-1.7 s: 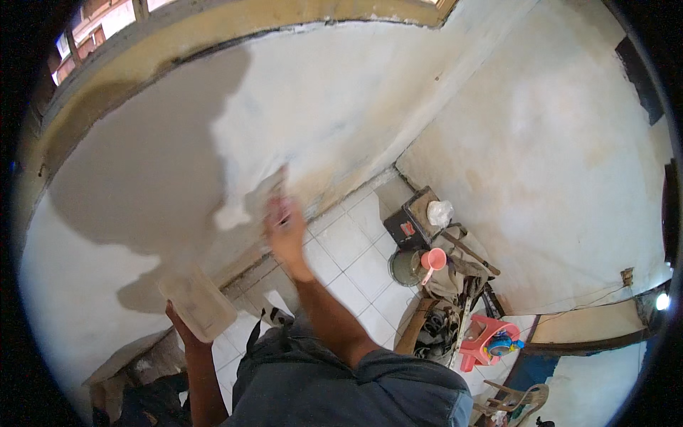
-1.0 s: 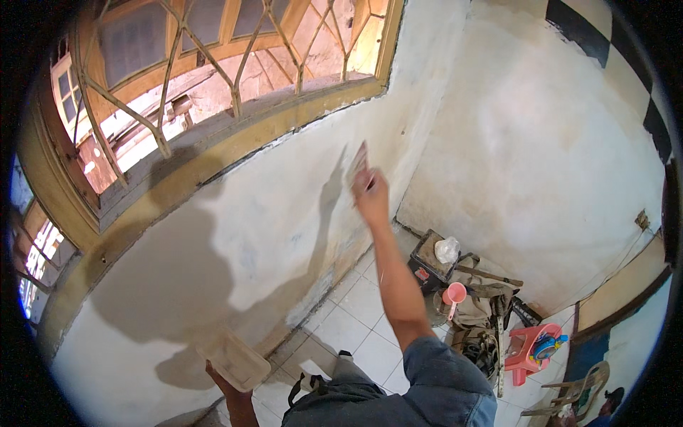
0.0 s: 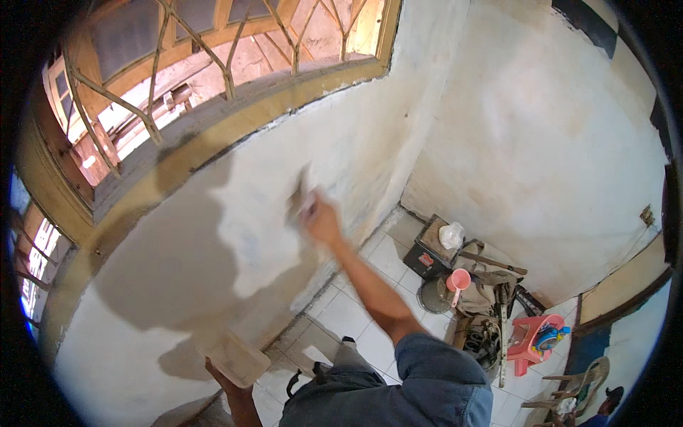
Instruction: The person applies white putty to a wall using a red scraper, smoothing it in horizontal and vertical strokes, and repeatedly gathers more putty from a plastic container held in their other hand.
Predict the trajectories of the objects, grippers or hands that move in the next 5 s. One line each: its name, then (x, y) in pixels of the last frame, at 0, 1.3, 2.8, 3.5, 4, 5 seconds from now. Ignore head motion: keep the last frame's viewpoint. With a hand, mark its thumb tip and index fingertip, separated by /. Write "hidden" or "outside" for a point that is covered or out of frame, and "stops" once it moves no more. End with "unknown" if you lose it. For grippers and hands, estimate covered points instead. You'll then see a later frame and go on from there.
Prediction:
red putty scraper: (306, 199) (380, 147) (354, 198) (359, 192) (301, 256) (277, 292)
rectangular plastic putty container: (235, 358) (237, 361) (235, 367) (237, 367) (244, 367) (270, 382)
left hand: (206, 359)/(217, 342) (211, 361)/(223, 345) (207, 368)/(220, 351) (210, 366)/(222, 351) (218, 366)/(229, 353) (243, 385)/(252, 370)
right hand: (303, 210)/(310, 193) (375, 158)/(382, 155) (351, 206)/(357, 207) (354, 201)/(360, 201) (297, 271)/(304, 270) (277, 297)/(277, 289)

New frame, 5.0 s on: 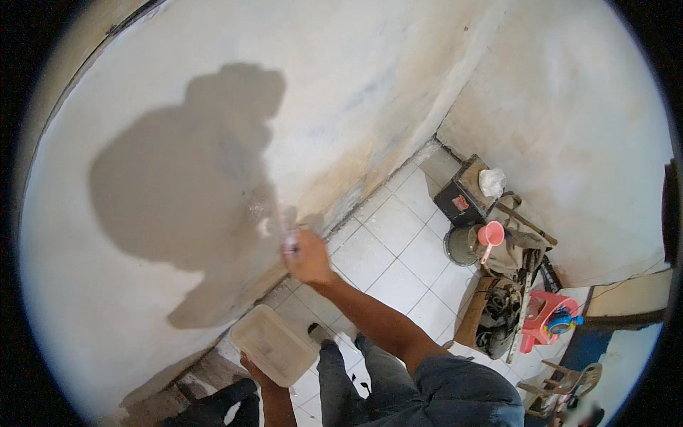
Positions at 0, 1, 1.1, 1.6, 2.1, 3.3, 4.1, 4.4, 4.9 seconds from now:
red putty scraper: (288, 232) (352, 128) (285, 204) (405, 76) (398, 69) (276, 193) (270, 201) (282, 261) (231, 219)
rectangular plastic putty container: (273, 345) (267, 344) (267, 341) (257, 352) (255, 352) (233, 364) (233, 369) (228, 364) (226, 372)
left hand: (240, 349)/(252, 329) (237, 339)/(252, 325) (241, 338)/(254, 324) (228, 358)/(240, 338) (224, 353)/(237, 335) (205, 361)/(218, 348) (201, 365)/(219, 349) (191, 362)/(209, 344) (192, 369)/(208, 352)
right hand: (287, 239)/(288, 227) (336, 143)/(349, 131) (287, 216)/(294, 198) (397, 87)/(405, 83) (385, 84)/(396, 85) (272, 221)/(280, 225) (257, 226)/(264, 228) (268, 275)/(267, 267) (232, 233)/(237, 229)

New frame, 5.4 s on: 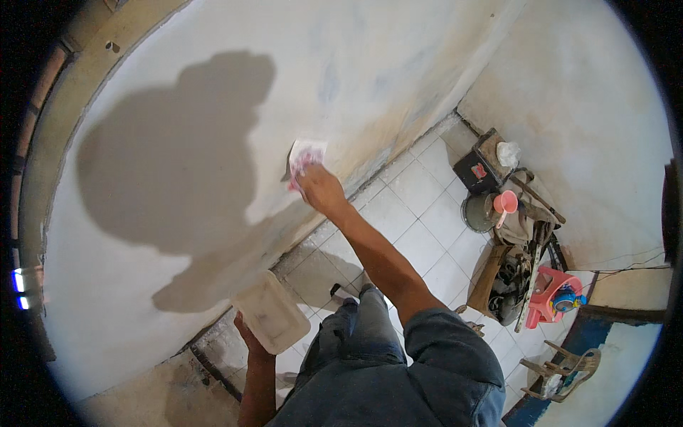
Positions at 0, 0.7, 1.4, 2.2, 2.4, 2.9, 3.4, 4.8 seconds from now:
red putty scraper: (305, 159) (299, 201) (360, 156) (271, 207) (323, 207) (341, 203) (308, 224) (326, 171)
rectangular plastic putty container: (270, 312) (269, 319) (268, 327) (270, 330) (275, 332) (274, 339) stops
left hand: (236, 312)/(253, 294) (239, 320)/(251, 302) (237, 328)/(251, 310) (240, 333)/(255, 315) (246, 332)/(258, 318) (241, 351)/(252, 330) (241, 345)/(254, 329) (242, 341)/(253, 325)
right hand: (305, 182)/(307, 178) (295, 217)/(298, 210) (349, 168)/(353, 168) (280, 211)/(283, 204) (312, 224)/(316, 223) (328, 210)/(329, 211) (301, 235)/(306, 235) (318, 187)/(323, 189)

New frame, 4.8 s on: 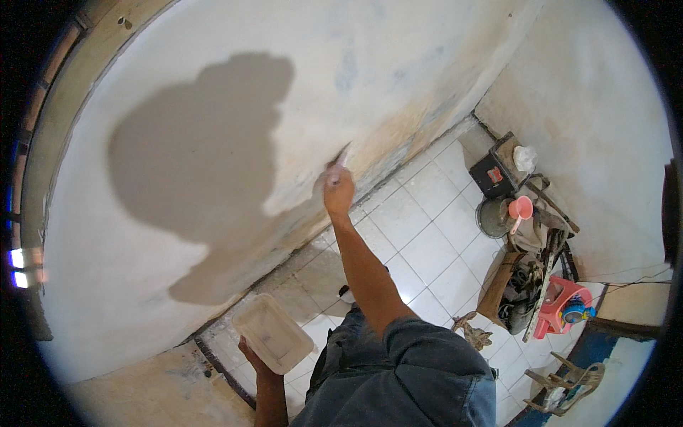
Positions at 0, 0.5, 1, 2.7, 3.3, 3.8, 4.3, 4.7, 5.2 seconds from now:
red putty scraper: (338, 164) (357, 161) (408, 249) (369, 255) (349, 216) (305, 173) (322, 202) (308, 189) (319, 190)
rectangular plastic putty container: (273, 333) (272, 330) (290, 297) (351, 256) (300, 280) (262, 331) (266, 346) (272, 355) (271, 346)
left hand: (243, 333)/(255, 318) (244, 326)/(256, 315) (253, 295)/(276, 276) (330, 240)/(353, 233) (272, 279)/(297, 262) (238, 335)/(251, 318) (241, 350)/(250, 330) (247, 364)/(255, 344) (242, 352)/(253, 334)
right hand: (329, 181)/(334, 183) (349, 165)/(351, 164) (406, 257)/(409, 252) (379, 249)/(376, 238) (364, 220)/(360, 212) (309, 168)/(305, 166) (322, 204)/(321, 198) (307, 195)/(306, 189) (310, 203)/(311, 203)

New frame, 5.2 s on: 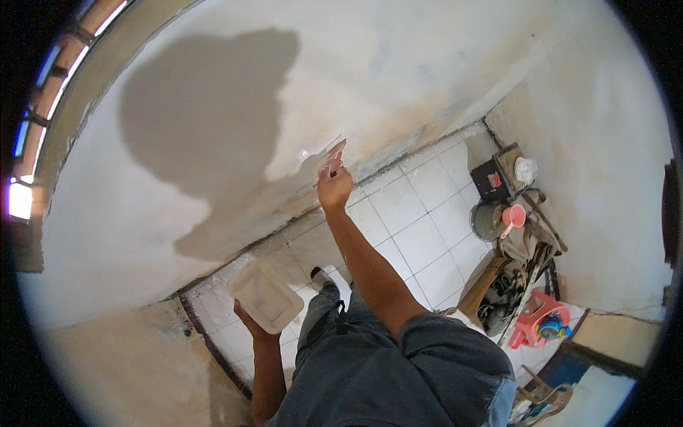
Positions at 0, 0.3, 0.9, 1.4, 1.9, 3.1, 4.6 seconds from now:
red putty scraper: (334, 158) (274, 184) (300, 167) (316, 160) (375, 134) (317, 181) (299, 152)
rectangular plastic putty container: (266, 296) (236, 291) (230, 280) (212, 278) (211, 279) (217, 269) (220, 277)
left hand: (237, 298)/(250, 282) (212, 294)/(225, 277) (200, 277)/(213, 260) (186, 274)/(206, 260) (183, 273)/(198, 257) (192, 260)/(210, 251) (191, 269)/(210, 258)
right hand: (324, 168)/(324, 169) (280, 194)/(285, 192) (299, 179)/(304, 180) (316, 175)/(319, 179) (371, 150)/(373, 151) (325, 179)/(319, 182) (294, 171)/(297, 175)

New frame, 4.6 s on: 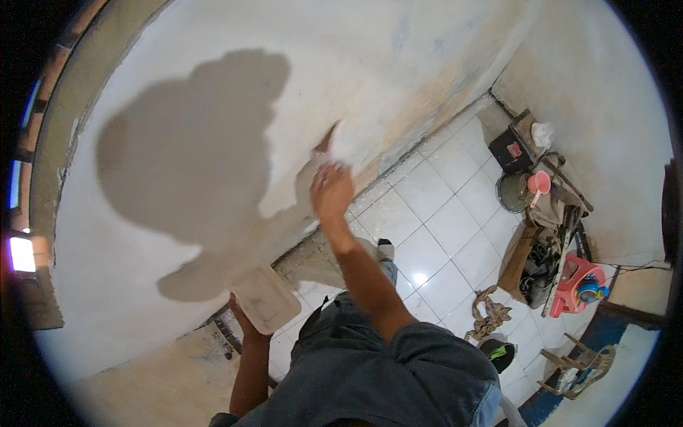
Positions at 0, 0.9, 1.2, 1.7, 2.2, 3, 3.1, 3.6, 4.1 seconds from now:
red putty scraper: (330, 148) (300, 206) (354, 179) (345, 196) (346, 176) (364, 164) (357, 154) (376, 162) (316, 203)
rectangular plastic putty container: (265, 297) (259, 305) (260, 307) (262, 308) (260, 316) (269, 314) (268, 316) (265, 322) (272, 316)
left hand: (230, 293)/(250, 278) (228, 303)/(243, 286) (229, 308)/(245, 290) (232, 311)/(244, 292) (224, 317)/(239, 300) (243, 313)/(256, 300) (238, 317)/(252, 301) (233, 327)/(249, 308) (240, 320)/(256, 302)
right hand: (328, 170)/(332, 173) (306, 214)/(309, 211) (354, 172)/(352, 175) (338, 204)/(342, 203) (348, 179)/(350, 175) (356, 180)/(361, 179) (348, 173)/(354, 172) (368, 172)/(373, 170) (308, 218)/(312, 213)

